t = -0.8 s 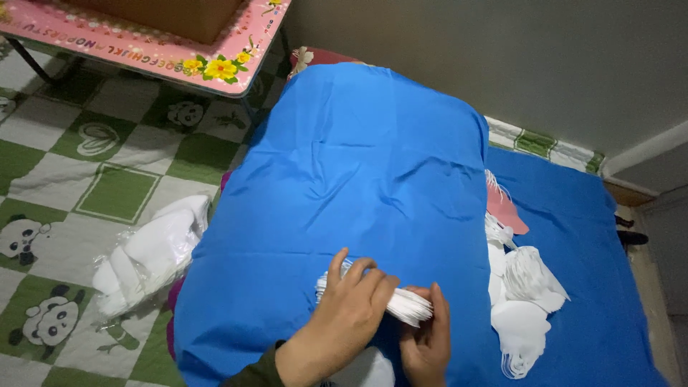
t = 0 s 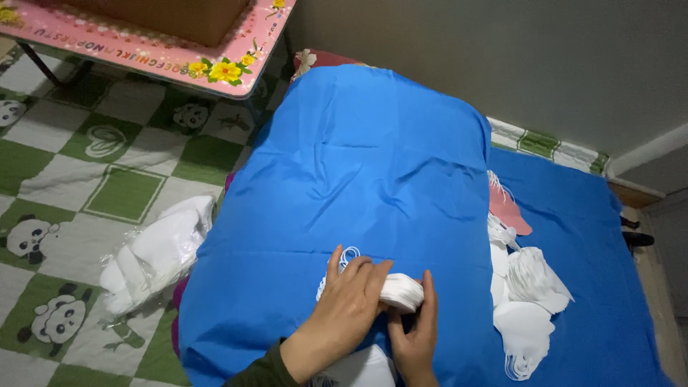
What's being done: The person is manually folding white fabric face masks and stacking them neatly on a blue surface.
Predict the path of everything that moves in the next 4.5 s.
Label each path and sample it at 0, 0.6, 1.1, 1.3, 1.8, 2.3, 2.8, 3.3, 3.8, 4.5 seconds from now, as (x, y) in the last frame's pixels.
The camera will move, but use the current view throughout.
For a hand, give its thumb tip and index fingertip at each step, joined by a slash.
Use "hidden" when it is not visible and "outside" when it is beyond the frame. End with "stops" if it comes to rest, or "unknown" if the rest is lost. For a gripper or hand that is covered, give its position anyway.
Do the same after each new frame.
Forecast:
left hand: (388, 300)/(390, 264) (389, 313)/(393, 268) (383, 302)/(391, 268) (386, 302)/(394, 274) (381, 303)/(392, 270) (388, 312)/(393, 275) (392, 310)/(393, 290) (387, 304)/(392, 287) (364, 317)/(368, 284) (352, 284)/(341, 265)
right hand: (393, 315)/(427, 277) (399, 320)/(437, 273) (389, 314)/(415, 265) (395, 314)/(433, 269) (385, 313)/(422, 270) (403, 314)/(444, 273) (392, 329)/(443, 289) (379, 329)/(422, 280) (416, 307)/(412, 294) (402, 291)/(414, 287)

